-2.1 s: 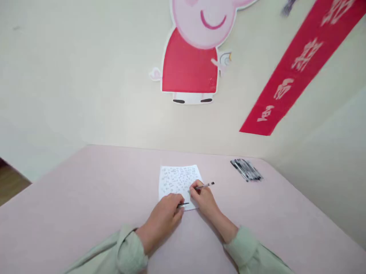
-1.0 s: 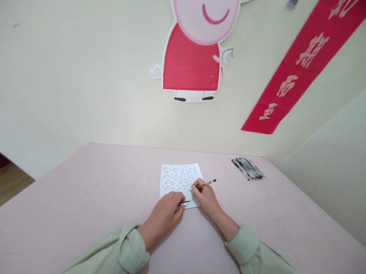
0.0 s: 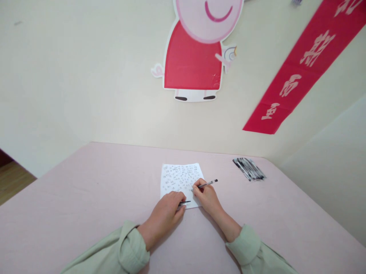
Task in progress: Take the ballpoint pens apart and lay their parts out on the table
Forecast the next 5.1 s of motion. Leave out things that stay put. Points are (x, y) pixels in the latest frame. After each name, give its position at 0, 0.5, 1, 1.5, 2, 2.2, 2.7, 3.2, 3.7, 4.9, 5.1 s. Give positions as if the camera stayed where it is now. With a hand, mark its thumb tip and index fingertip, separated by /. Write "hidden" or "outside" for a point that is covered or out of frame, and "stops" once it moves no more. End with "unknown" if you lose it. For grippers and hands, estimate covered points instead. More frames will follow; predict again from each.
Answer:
clear pen with black grip: (205, 185) (211, 183) (209, 184) (207, 184) (208, 184) (208, 184) (208, 183) (208, 183) (211, 183) (200, 189) (194, 187)
pen cap with black clip: (185, 202) (185, 202) (185, 202) (185, 201) (185, 202) (185, 202) (185, 202) (185, 201) (185, 202) (176, 194) (177, 194)
left hand: (183, 207)/(186, 205) (183, 207)/(186, 204) (183, 207)/(186, 204) (183, 207)/(186, 204) (183, 207)/(186, 204) (183, 207)/(186, 204) (183, 207)/(186, 204) (183, 207)/(186, 205) (183, 207)/(186, 204) (181, 196)/(181, 196) (181, 196)/(184, 193)
right hand: (195, 187)/(196, 192) (200, 183)/(200, 187) (200, 186)/(200, 189) (199, 187)/(200, 190) (199, 187)/(200, 190) (199, 187)/(200, 190) (200, 186)/(200, 189) (200, 186)/(201, 189) (202, 186)/(202, 189) (190, 187)/(192, 193) (191, 186)/(190, 187)

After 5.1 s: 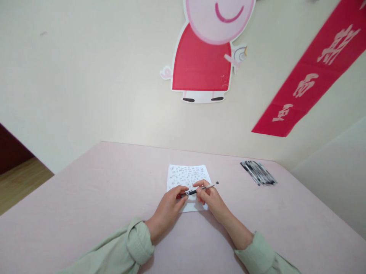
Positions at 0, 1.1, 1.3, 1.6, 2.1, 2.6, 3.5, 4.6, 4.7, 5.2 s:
clear pen with black grip: (201, 189) (195, 191) (192, 188) (187, 185) (186, 188) (246, 169) hidden hidden hidden hidden
pen cap with black clip: (183, 195) (182, 193) (179, 187) (175, 182) (173, 180) (241, 159) hidden hidden hidden hidden
bunch of ballpoint pens: (259, 173) (259, 173) (259, 173) (259, 173) (259, 173) (259, 173) (259, 173) (252, 170) stops
left hand: (187, 197)/(190, 194) (186, 195)/(187, 198) (184, 190)/(185, 191) (180, 185)/(178, 183) (178, 182)/(178, 184) (184, 183)/(183, 186) (185, 184)/(184, 189) stops
right hand: (197, 188)/(196, 188) (204, 182)/(202, 187) (201, 184)/(198, 189) (200, 188)/(196, 187) (199, 196)/(195, 196) (250, 179)/(247, 177) (268, 174)/(264, 168) unknown

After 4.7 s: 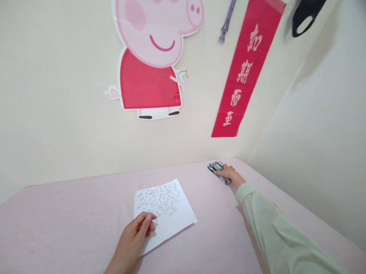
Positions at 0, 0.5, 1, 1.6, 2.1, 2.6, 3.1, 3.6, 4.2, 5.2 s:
white paper with handwriting: (162, 213) (162, 213) (162, 213) (165, 210) (161, 250) (159, 253) stops
bunch of ballpoint pens: (220, 172) (219, 172) (219, 172) (210, 178) (153, 188) (75, 233) (74, 233) (42, 232) (8, 251) hidden
left hand: (153, 215)/(156, 221) (154, 216)/(156, 222) (154, 217)/(157, 222) (158, 240)/(164, 241) (142, 257)/(144, 254) (96, 237)/(98, 208) (101, 227)/(96, 211) (72, 219)/(56, 217) (2, 231)/outside unknown
right hand: (215, 172)/(224, 167) (216, 174)/(220, 168) (219, 176)/(220, 169) (212, 182)/(211, 175) (160, 193)/(157, 183) (102, 232)/(97, 208) (152, 227)/(144, 215) (152, 229)/(144, 220) stops

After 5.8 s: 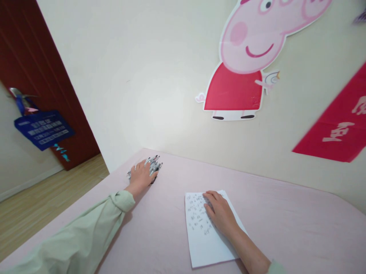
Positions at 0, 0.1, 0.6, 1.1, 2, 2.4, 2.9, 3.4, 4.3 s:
white paper with handwriting: (212, 225) (212, 225) (212, 225) (212, 225) (212, 225) (212, 225) (212, 225) (212, 225) (212, 234)
clear pen barrel with black grip: hidden hidden (183, 175) (218, 190) (220, 194) (226, 193) (232, 188) (227, 192) (217, 180)
pen cap with black clip: hidden hidden (175, 180) (206, 194) (208, 199) hidden hidden hidden hidden
left hand: (155, 172)/(150, 165) (158, 175)/(155, 169) (173, 179)/(174, 178) (212, 195)/(216, 193) (212, 200)/(212, 204) (217, 202)/(216, 204) (211, 194)/(211, 194) (216, 198)/(214, 199) (209, 188)/(208, 193)
right hand: (208, 205)/(202, 196) (208, 204)/(203, 196) (208, 204)/(203, 195) (221, 191)/(218, 185) (228, 186)/(224, 192) (231, 185)/(228, 191) (244, 184)/(239, 187) (235, 185)/(231, 190) (228, 202)/(221, 199)

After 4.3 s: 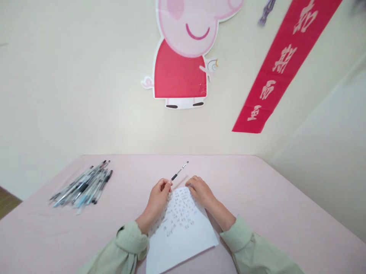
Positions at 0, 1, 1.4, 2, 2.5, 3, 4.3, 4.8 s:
clear pen barrel with black grip: (179, 171) (189, 180) (190, 180) (190, 180) (214, 169) (200, 171) (221, 170) (221, 170)
thin ink refill: hidden hidden hidden hidden (182, 178) (190, 178) hidden hidden
left hand: (171, 182)/(172, 187) (176, 184)/(177, 194) (179, 186)/(179, 195) (178, 185)/(179, 196) (172, 183)/(174, 189) (174, 183)/(176, 188) (174, 181)/(179, 185) (175, 182)/(185, 188)
right hand: (191, 188)/(185, 188) (194, 176)/(192, 181) (195, 176)/(193, 182) (195, 176)/(194, 183) (216, 167)/(214, 167) (197, 181)/(195, 183) (184, 190)/(179, 184) (180, 196)/(177, 193)

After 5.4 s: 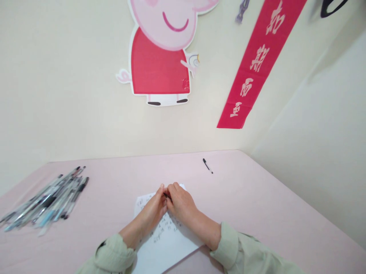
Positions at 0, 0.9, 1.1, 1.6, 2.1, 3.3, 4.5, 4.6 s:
pen cap with black clip: (189, 180) (213, 169) stops
clear pen with dark cap: hidden (79, 195) (79, 195) (79, 195) (79, 195) (111, 184) (173, 186) (174, 186)
left hand: (166, 186)/(175, 190) (164, 185)/(174, 189) (164, 186)/(174, 189) (165, 187)/(175, 190) (167, 188)/(175, 194) (106, 194)/(104, 198) (174, 189)/(169, 204) (174, 188)/(168, 204)
right hand: (171, 198)/(167, 196) (213, 169)/(212, 168) (215, 167)/(213, 165) (214, 168)/(214, 168) (216, 166)/(213, 165) (164, 206)/(160, 210) (171, 185)/(169, 191) (172, 184)/(170, 189)

